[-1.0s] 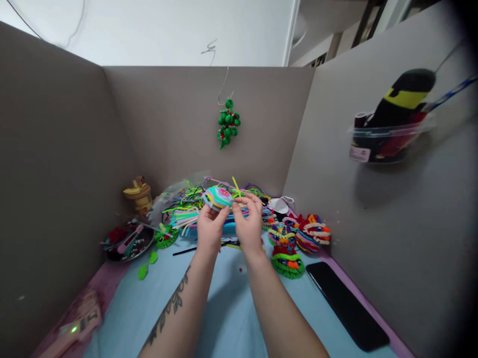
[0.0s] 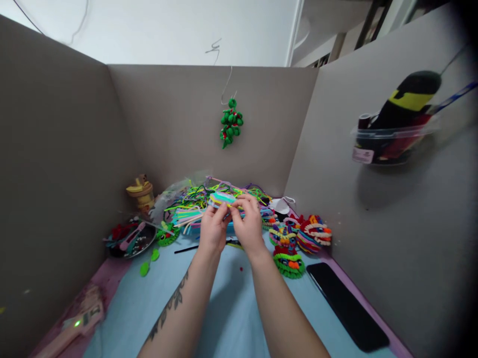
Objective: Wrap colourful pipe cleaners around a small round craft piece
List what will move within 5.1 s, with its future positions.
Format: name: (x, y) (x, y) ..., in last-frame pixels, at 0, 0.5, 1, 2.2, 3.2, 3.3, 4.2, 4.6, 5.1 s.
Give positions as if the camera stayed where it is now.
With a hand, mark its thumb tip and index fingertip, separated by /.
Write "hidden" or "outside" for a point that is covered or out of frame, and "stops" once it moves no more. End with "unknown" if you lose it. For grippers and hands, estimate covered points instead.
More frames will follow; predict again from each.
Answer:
left hand: (228, 203)/(226, 202) (235, 207)/(228, 200) (229, 209)/(230, 203) (222, 205)/(210, 196) (213, 200)/(204, 205) (209, 199)/(203, 204) (211, 200)/(207, 203) (210, 200)/(206, 203) (210, 201)/(203, 207)
right hand: (234, 207)/(231, 208) (237, 207)/(236, 209) (239, 204)/(238, 195) (231, 205)/(236, 193) (232, 209)/(230, 213) (233, 209)/(231, 210) (237, 203)/(238, 202) (236, 203)/(238, 203) (242, 201)/(245, 201)

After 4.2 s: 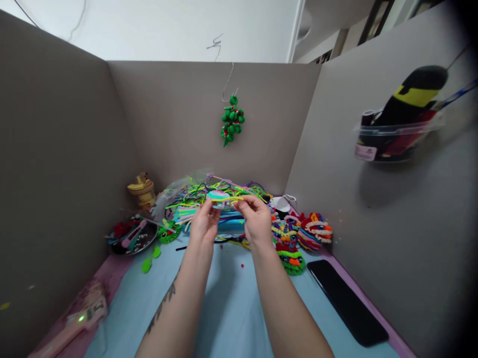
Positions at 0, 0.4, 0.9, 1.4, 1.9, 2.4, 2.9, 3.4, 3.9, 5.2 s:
round multicoloured pipe cleaner craft piece with yellow tail: (219, 199) (216, 198) (216, 200) (217, 199) (210, 197) (214, 198) (217, 199) (218, 195) (218, 192) (231, 196)
left hand: (212, 197)/(209, 200) (211, 197)/(208, 200) (212, 198)/(205, 205) (210, 198)/(204, 203) (204, 197)/(198, 202) (207, 197)/(202, 202) (210, 197)/(204, 203) (219, 200)/(206, 204) (216, 198)/(204, 200) (227, 200)/(218, 202)
right hand: (239, 200)/(240, 199) (238, 201)/(239, 200) (243, 198)/(247, 198) (237, 201)/(240, 200) (235, 203)/(236, 198) (234, 204)/(232, 204) (224, 208)/(224, 209) (234, 203)/(233, 207) (230, 201)/(234, 202) (238, 200)/(234, 200)

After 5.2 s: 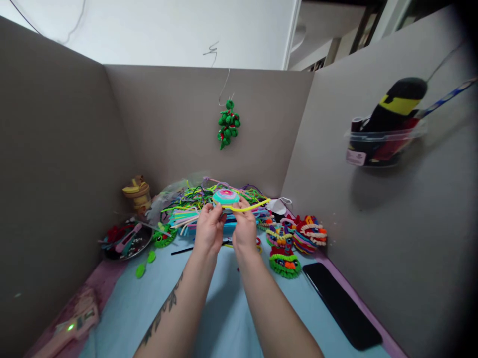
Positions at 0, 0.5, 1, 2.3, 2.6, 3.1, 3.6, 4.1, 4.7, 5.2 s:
round multicoloured pipe cleaner craft piece with yellow tail: (226, 199) (225, 198) (218, 198) (224, 199) (221, 201) (223, 202) (217, 202) (220, 206) (214, 202) (215, 201)
left hand: (222, 204)/(214, 205) (222, 205)/(212, 206) (217, 203)/(206, 207) (217, 202)/(212, 204) (217, 203)/(207, 202) (224, 204)/(209, 194) (216, 202)/(200, 191) (214, 204)/(199, 192) (208, 204)/(201, 199) (209, 204)/(203, 201)
right hand: (233, 203)/(229, 203) (235, 203)/(233, 206) (232, 206)/(235, 201) (231, 204)/(231, 210) (233, 202)/(233, 206) (238, 200)/(240, 205) (239, 204)/(243, 193) (240, 207)/(233, 204) (227, 209)/(225, 208) (231, 206)/(232, 205)

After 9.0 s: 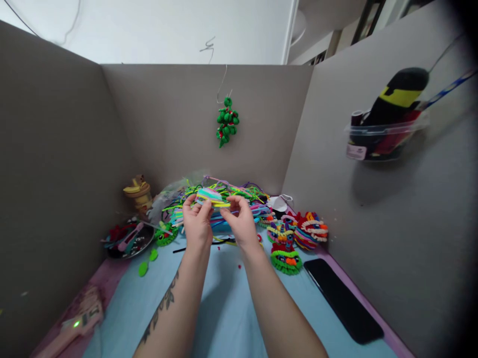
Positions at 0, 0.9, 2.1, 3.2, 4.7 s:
round multicoloured pipe cleaner craft piece with yellow tail: (211, 197) (214, 197) (224, 215) (211, 211) (213, 212)
left hand: (211, 200)/(195, 197) (214, 202)/(201, 193) (225, 207)/(221, 199) (206, 197)/(205, 199) (218, 198)/(215, 201)
right hand: (221, 209)/(225, 199) (226, 202)/(227, 204) (229, 206)/(232, 196) (218, 213)/(218, 199) (218, 220)/(217, 212)

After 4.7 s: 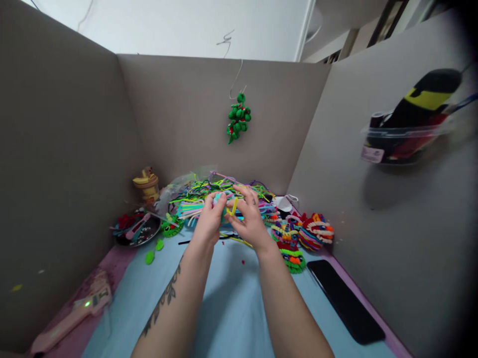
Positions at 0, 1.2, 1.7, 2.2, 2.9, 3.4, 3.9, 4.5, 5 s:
left hand: (229, 193)/(225, 195) (218, 190)/(224, 194) (224, 194)/(225, 195) (223, 196)/(222, 202) (222, 194)/(220, 201) (226, 195)/(224, 188) (229, 197)/(223, 188) (210, 192)/(220, 191) (210, 194)/(217, 192)
right hand: (227, 214)/(226, 207) (233, 203)/(233, 197) (230, 205)/(228, 205) (233, 206)/(230, 207) (229, 206)/(230, 209) (234, 201)/(236, 203) (230, 204)/(232, 207) (231, 207)/(230, 201) (230, 207)/(224, 208)

